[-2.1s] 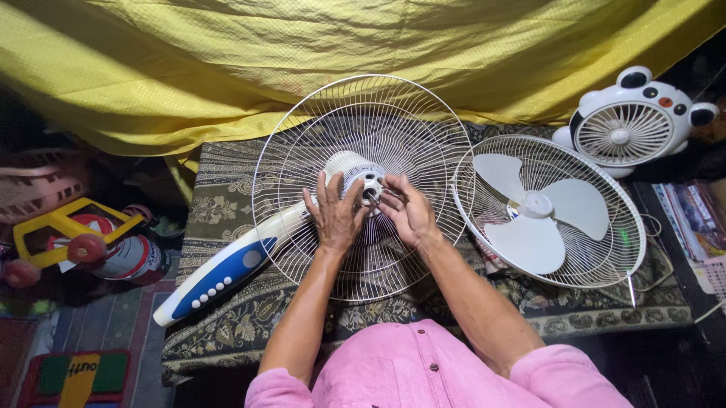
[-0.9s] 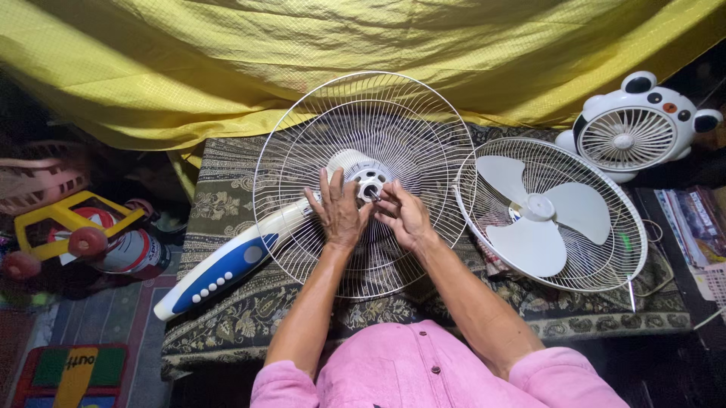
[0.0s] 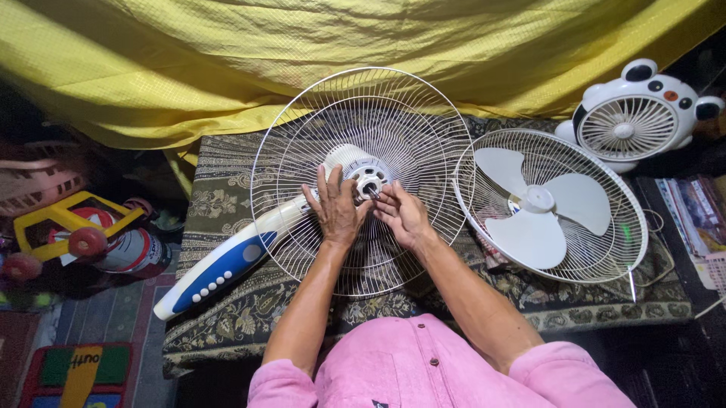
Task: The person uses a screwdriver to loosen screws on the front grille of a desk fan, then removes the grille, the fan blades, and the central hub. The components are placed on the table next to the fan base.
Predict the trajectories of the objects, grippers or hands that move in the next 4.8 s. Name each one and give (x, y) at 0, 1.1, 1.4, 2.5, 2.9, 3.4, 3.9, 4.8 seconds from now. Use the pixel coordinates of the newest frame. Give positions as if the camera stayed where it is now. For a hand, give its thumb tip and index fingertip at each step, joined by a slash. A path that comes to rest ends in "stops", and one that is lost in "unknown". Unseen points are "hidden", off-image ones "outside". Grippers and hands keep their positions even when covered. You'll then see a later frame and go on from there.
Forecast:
white plastic lock nut: (370, 187) (369, 187) (372, 187) (387, 200) (395, 203) (460, 194) (561, 210) (511, 183)
white wire rear fan grille: (363, 180) (363, 181) (366, 181) (375, 184) (389, 182) stops
white and blue fan body with motor: (277, 224) (276, 226) (278, 225) (289, 202) stops
left hand: (372, 205)/(354, 184) (373, 206)/(357, 182) (375, 207)/(361, 178) (381, 217)/(378, 194) (383, 212)/(382, 193) (440, 205)/(434, 188) (539, 221)/(531, 204) (499, 208)/(492, 205)
right hand: (399, 182)/(381, 189) (401, 173)/(383, 180) (405, 175)/(388, 181) (395, 196)/(390, 196) (397, 204)/(393, 201) (458, 201)/(455, 194) (552, 219)/(549, 213) (513, 213)/(504, 206)

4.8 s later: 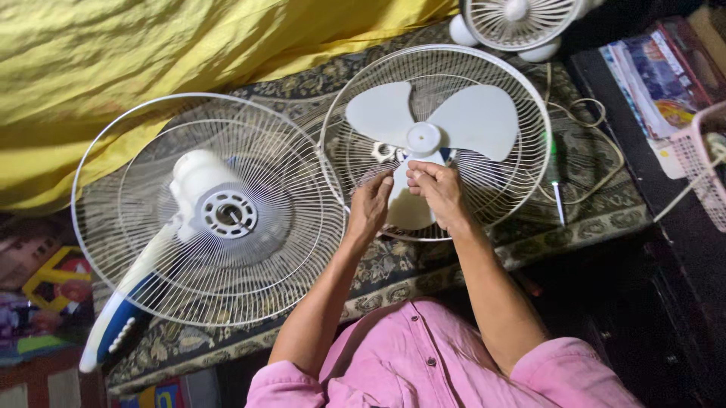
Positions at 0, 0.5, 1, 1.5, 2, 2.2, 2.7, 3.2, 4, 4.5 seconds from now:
white wire rear fan grille: (225, 212) (225, 212) (225, 212) (235, 208) (219, 205) (213, 203) (206, 198) (217, 203) (236, 202) (256, 200)
left hand: (389, 179)/(390, 172) (266, 201)/(261, 186) (163, 244)/(125, 249) (148, 262)/(136, 257) (137, 277)/(130, 271) (133, 279)/(126, 274) (127, 285)/(119, 282) (134, 273)/(129, 270) (146, 276)/(133, 269) (190, 266)/(170, 257)
right hand: (417, 174)/(410, 166) (357, 174)/(368, 153) (363, 170)/(369, 155) (363, 173)/(368, 156) (354, 163)/(354, 148) (353, 163)/(353, 147) (350, 157)/(353, 143) (343, 164)/(358, 135) (355, 154)/(362, 136) (360, 162)/(364, 139)

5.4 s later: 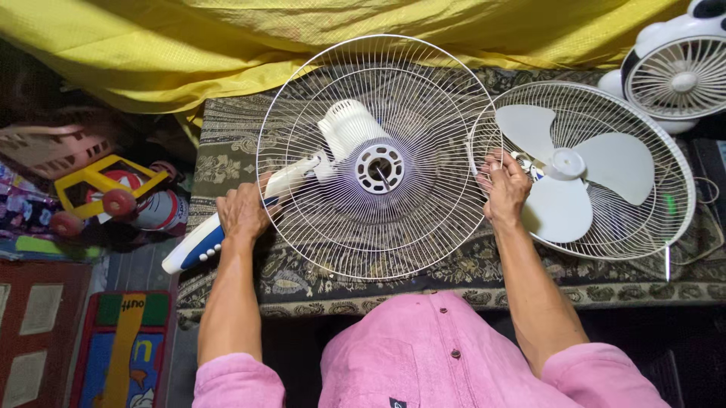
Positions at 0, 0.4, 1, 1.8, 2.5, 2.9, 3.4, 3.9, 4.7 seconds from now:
white wire rear fan grille: (378, 165) (377, 175) (375, 166) (539, 159) (576, 181) (574, 181) (583, 180) (598, 170) (598, 170)
left hand: (277, 210)/(266, 175) (277, 206)/(271, 172) (249, 208)/(252, 194) (438, 141)/(426, 113) (485, 147)/(477, 125) (486, 149)/(478, 129) (486, 173)/(475, 151) (461, 202)/(458, 199) (511, 240)/(513, 238)
right hand: (492, 165)/(495, 151) (491, 166)/(493, 152) (493, 169)/(495, 155) (676, 216)/(674, 200) (708, 241)/(714, 229) (696, 239)/(712, 228) (701, 225)/(719, 209) (525, 203)/(521, 192) (552, 255)/(540, 246)

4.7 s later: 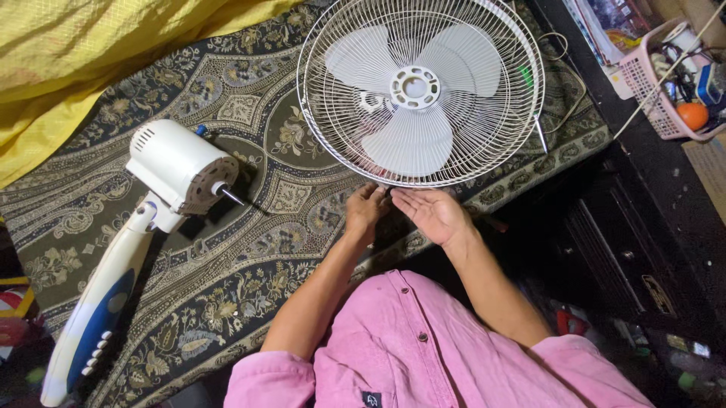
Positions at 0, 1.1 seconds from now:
left hand: (383, 189)/(386, 184) (345, 242)/(347, 236)
right hand: (416, 191)/(403, 185) (364, 197)/(357, 181)

